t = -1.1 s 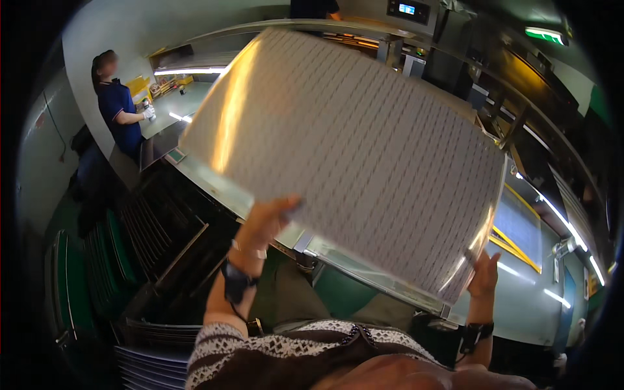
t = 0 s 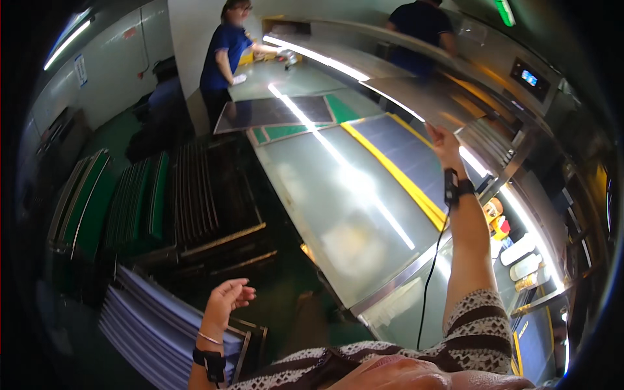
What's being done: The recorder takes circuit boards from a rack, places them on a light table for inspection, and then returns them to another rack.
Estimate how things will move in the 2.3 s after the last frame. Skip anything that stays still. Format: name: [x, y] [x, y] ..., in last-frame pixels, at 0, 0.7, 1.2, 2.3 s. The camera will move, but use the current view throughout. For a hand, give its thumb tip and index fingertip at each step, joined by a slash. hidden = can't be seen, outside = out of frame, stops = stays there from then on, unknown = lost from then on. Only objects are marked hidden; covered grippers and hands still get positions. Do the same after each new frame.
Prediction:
large white patterned circuit board: [414, 96] [316, 246] [243, 141] [355, 228]
left hand: [237, 286]/[245, 283] [256, 223]/[266, 220] [206, 205]/[209, 190] [273, 250]/[277, 242]
right hand: [439, 129]/[439, 127] [419, 295]/[407, 281] [434, 251]/[419, 249] [395, 290]/[390, 288]

